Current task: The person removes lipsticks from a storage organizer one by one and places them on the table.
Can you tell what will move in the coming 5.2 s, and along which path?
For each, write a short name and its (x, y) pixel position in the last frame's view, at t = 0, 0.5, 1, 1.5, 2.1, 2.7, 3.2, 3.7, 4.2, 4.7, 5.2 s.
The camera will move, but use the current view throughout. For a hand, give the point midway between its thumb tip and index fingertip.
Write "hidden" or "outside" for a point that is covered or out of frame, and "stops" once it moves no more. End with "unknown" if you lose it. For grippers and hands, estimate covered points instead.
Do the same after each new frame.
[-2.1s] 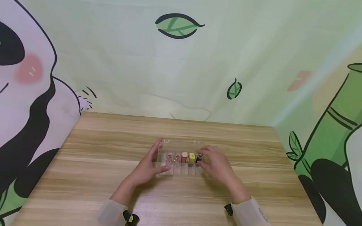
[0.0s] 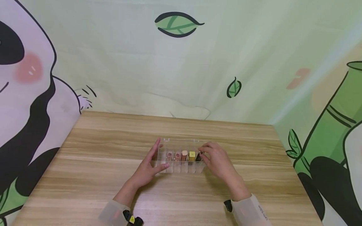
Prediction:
round black lipstick: (199, 157) (199, 156) (200, 153) (202, 150) (207, 145) (212, 144) (214, 145) (213, 146) (212, 149) (210, 152) (210, 153)
right hand: (196, 149) (197, 148) (198, 145) (200, 142) (205, 138) (209, 137) (211, 137) (210, 139) (209, 142) (208, 145) (207, 146)

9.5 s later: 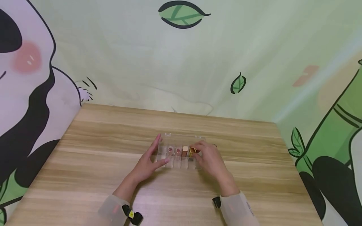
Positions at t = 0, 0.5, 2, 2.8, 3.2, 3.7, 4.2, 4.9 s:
square gold and black lipstick: (192, 153) (193, 151) (202, 142) (211, 137) (215, 137) (218, 137) (222, 138) (227, 140)
right hand: (189, 148) (191, 146) (202, 137) (212, 134) (215, 133) (218, 133) (222, 133) (227, 135)

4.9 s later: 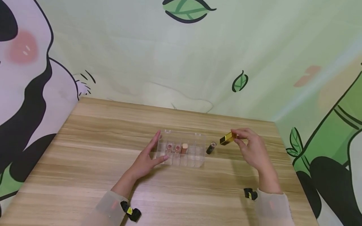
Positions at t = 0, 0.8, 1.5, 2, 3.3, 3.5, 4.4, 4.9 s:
square gold and black lipstick: (227, 139) (223, 145) (220, 148) stops
right hand: (227, 134) (222, 139) (218, 141) (217, 142) (218, 142) (218, 141) (208, 141) (199, 142)

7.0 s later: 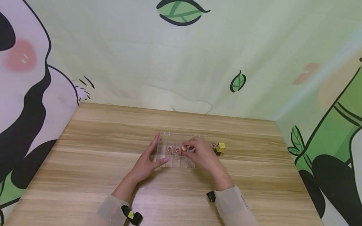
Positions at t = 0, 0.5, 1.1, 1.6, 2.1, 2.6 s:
right hand: (180, 147) (181, 146) (182, 146) (183, 143) (184, 141) (185, 139)

